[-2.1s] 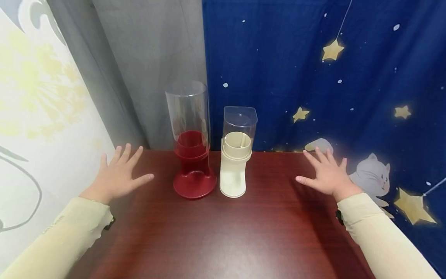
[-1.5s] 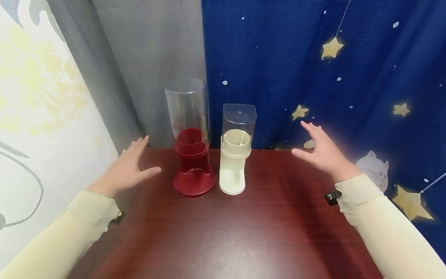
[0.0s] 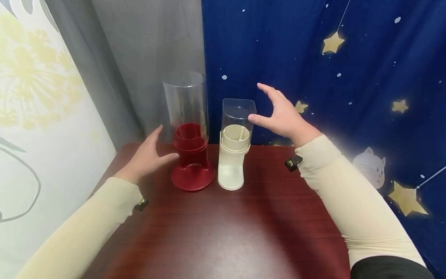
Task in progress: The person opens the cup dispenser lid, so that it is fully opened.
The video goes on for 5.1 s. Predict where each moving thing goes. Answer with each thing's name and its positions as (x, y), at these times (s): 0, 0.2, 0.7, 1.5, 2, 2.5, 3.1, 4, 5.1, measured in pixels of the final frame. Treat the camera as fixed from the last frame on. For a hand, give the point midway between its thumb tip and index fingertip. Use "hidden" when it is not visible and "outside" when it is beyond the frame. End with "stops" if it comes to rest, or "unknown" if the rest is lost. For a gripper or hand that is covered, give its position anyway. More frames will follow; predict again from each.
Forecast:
left hand: (165, 140) (168, 138) (174, 133) (179, 134) (181, 132) (182, 133) (181, 133) (181, 133) (187, 137)
right hand: (250, 99) (245, 96) (227, 90) (198, 83) (183, 78) (183, 78) (183, 84) (185, 78) (194, 73)

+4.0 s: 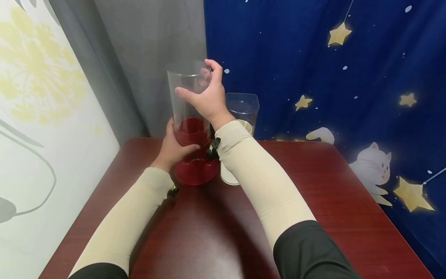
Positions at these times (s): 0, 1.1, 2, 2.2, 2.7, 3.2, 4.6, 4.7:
tall round clear plastic cover: (190, 102) (194, 100) (214, 137) (224, 146) (244, 161) (259, 163) (272, 154) (272, 154)
right hand: (187, 73) (195, 68) (225, 112) (233, 124) (250, 141) (263, 145) (277, 139) (276, 139)

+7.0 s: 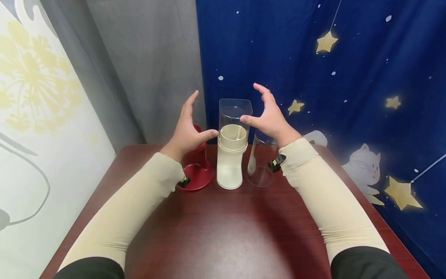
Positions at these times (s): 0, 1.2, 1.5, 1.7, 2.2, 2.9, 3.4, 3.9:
left hand: (205, 111) (223, 127) (224, 131) (224, 133) stops
right hand: (243, 99) (231, 113) stops

